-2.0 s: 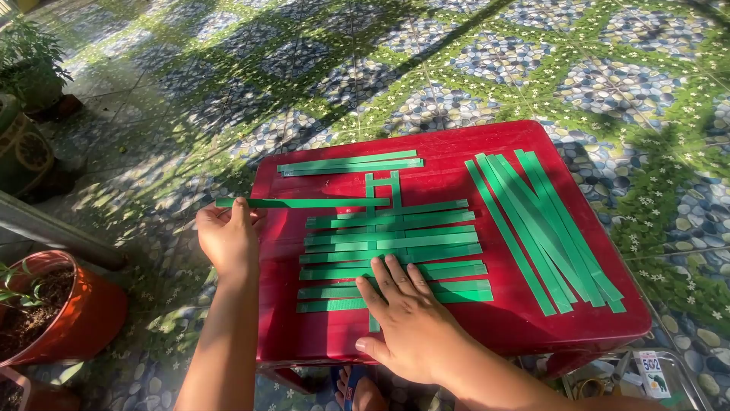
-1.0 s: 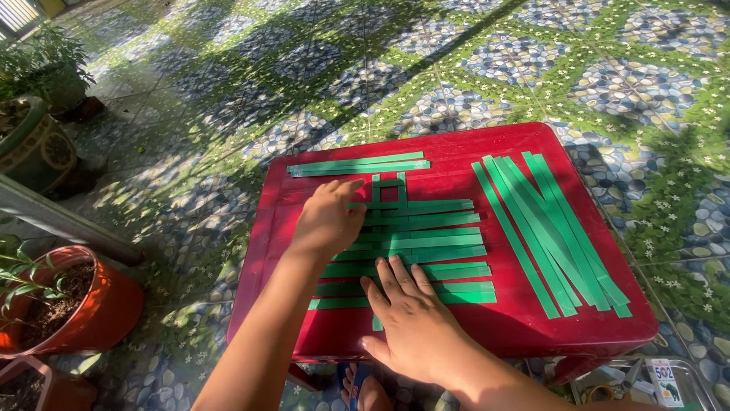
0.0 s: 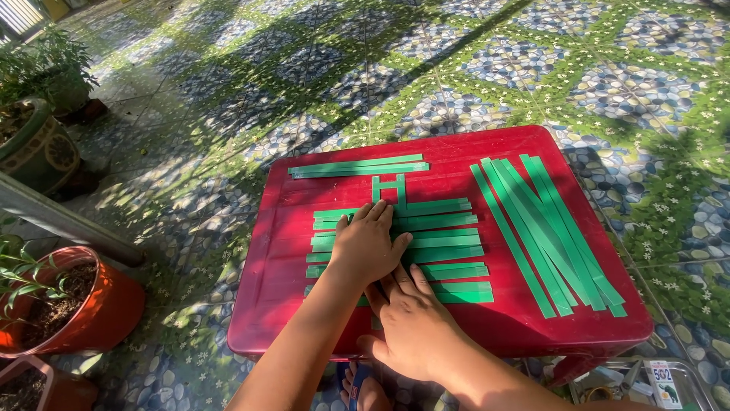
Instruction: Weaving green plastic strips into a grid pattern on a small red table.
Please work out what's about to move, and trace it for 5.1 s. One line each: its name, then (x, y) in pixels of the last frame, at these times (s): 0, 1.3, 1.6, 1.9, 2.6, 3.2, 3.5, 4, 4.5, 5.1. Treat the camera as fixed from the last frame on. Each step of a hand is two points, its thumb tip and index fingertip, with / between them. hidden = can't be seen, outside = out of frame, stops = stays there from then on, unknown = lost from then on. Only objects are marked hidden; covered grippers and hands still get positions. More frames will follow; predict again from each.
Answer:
green plastic strip: hidden (537, 223) (484, 222) (413, 276) (459, 194) (438, 191) (405, 196) (402, 194) (394, 199) (393, 200)
left hand: (408, 233)/(388, 204) (308, 239)/(326, 238) (304, 233)/(315, 223) (307, 232)/(313, 246) (392, 292)/(382, 263) (422, 318)/(419, 266) (423, 317)/(418, 265) (423, 318)/(418, 260) (424, 318)/(419, 267) (425, 317)/(419, 266)
right hand: (361, 337)/(370, 282) (518, 246)/(529, 230) (481, 228)/(480, 227) (426, 282)/(423, 278) (539, 173)/(526, 174) (500, 184)/(493, 180) (456, 191)/(476, 171) (381, 229)/(384, 200) (379, 238)/(377, 207) (400, 223)/(394, 191)

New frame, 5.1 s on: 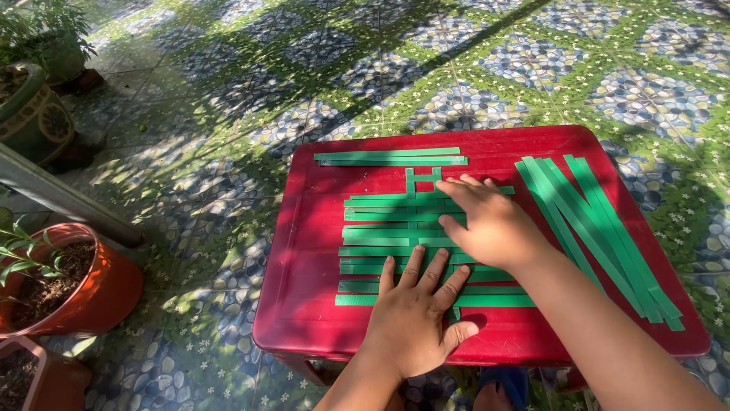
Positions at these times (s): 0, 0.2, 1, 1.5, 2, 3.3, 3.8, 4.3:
green plastic strip: hidden hidden (592, 230) (588, 214) (526, 211) (377, 186) (420, 189) (423, 192)
left hand: (479, 323)/(466, 267) (479, 325)/(465, 267) (479, 324)/(460, 265) (468, 308)/(460, 260) (417, 251)/(401, 242) (303, 174)/(307, 187) (349, 184)/(344, 193) (330, 178)/(331, 177)
right hand: (445, 220)/(438, 186) (550, 200)/(560, 185) (572, 249)/(584, 240) (581, 221)/(593, 216) (492, 231)/(487, 232) (383, 308)/(406, 251) stops

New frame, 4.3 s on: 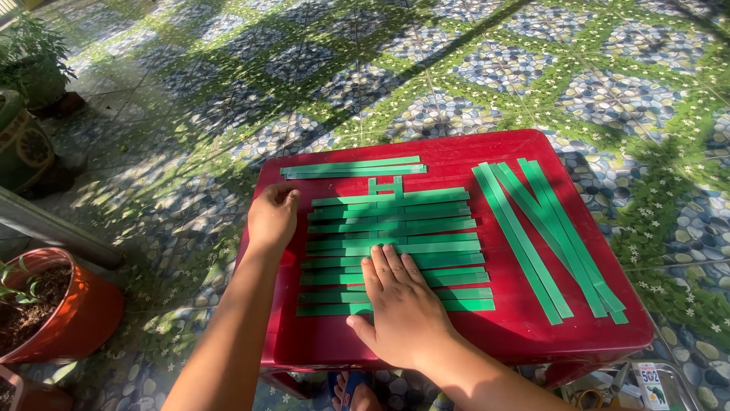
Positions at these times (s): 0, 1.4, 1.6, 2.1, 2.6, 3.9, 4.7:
left hand: (293, 190)/(295, 189) (335, 231)/(321, 197) (280, 246)/(277, 220) (288, 263)/(299, 245) (315, 269)/(323, 255) (292, 261)/(303, 253) (297, 265)/(306, 254)
right hand: (346, 316)/(365, 259) (352, 316)/(360, 259) (390, 264)/(395, 221) (581, 209)/(574, 185) (544, 221)/(539, 203) (519, 228)/(510, 215) (531, 228)/(519, 212)

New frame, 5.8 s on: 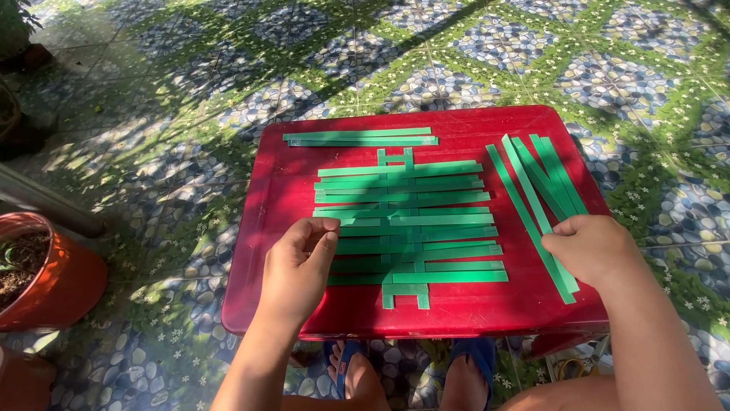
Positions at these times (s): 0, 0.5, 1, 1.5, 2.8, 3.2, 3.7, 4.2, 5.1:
green plastic strip: (540, 213) (469, 184) (525, 184) (533, 208) (498, 235) (461, 272) (447, 282) (440, 285) (430, 300)
left hand: (329, 236)/(339, 229) (342, 240)/(351, 236) (358, 249)/(364, 240) (369, 260)/(373, 246) (437, 295)/(456, 308) (439, 302)/(453, 313) (439, 298)/(448, 277) (441, 300)/(444, 263) (420, 325)/(445, 291)
right hand: (549, 236)/(550, 240) (496, 233)/(486, 233) (526, 218)/(523, 214) (537, 226)/(521, 226) (508, 218)/(505, 222) (499, 219)/(496, 229) (497, 222)/(488, 216) (492, 224)/(483, 217) (517, 240)/(505, 245)

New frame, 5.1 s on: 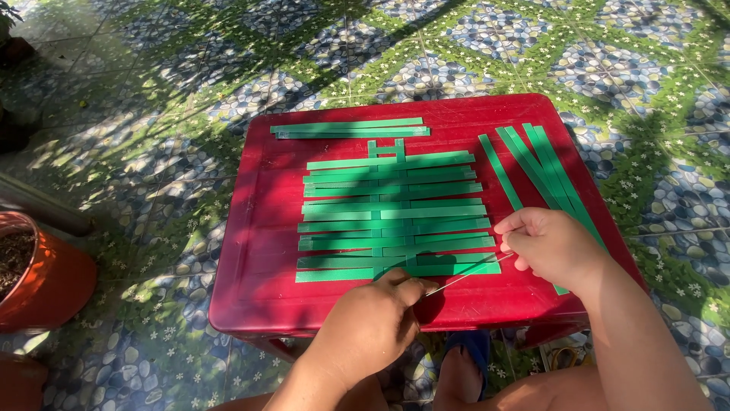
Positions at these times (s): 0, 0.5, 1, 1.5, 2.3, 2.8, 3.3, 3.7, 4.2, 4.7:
green plastic strip: (420, 297) (405, 306) (407, 307) (407, 304) (357, 304) (377, 304) (377, 301) stops
left hand: (409, 322)/(435, 287) (403, 323)/(444, 280) (401, 326)/(447, 287) (402, 323)/(445, 283) (361, 303)/(391, 268) (377, 310)/(411, 273) (379, 308)/(408, 269) (378, 304)/(406, 268) (379, 305)/(405, 268) (379, 304)/(403, 262)
right hand: (508, 233)/(496, 238) (508, 231)/(496, 240) (508, 227)/(495, 237) (500, 244)/(494, 252) (495, 247)/(491, 250) (498, 243)/(488, 246) (492, 243)/(480, 234) (489, 245)/(473, 234) (483, 247)/(465, 232) (485, 247)/(468, 249)

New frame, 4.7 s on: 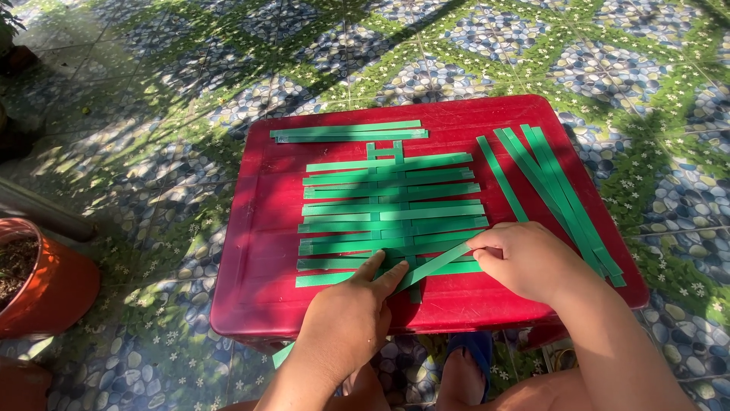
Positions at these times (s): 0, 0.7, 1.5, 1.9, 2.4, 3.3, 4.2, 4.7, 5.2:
green plastic strip: (378, 299) (375, 299) (408, 276) (492, 254) (545, 264) (548, 278) (545, 285) (546, 283) (537, 274)
left hand: (379, 306)/(403, 264) (376, 304)/(396, 263) (411, 286)/(416, 250) (436, 294)/(432, 262) (445, 313)/(444, 269) (446, 322)/(445, 270) (446, 324)/(445, 274) (447, 323)/(445, 273) (450, 329)/(450, 272)
right hand: (484, 248)/(467, 250) (481, 250)/(470, 235) (449, 276)/(431, 268) (511, 203)/(499, 208) (513, 227)/(506, 233) (510, 230)/(511, 226) (503, 225)/(519, 220) (504, 226)/(518, 217) (506, 227)/(502, 228)

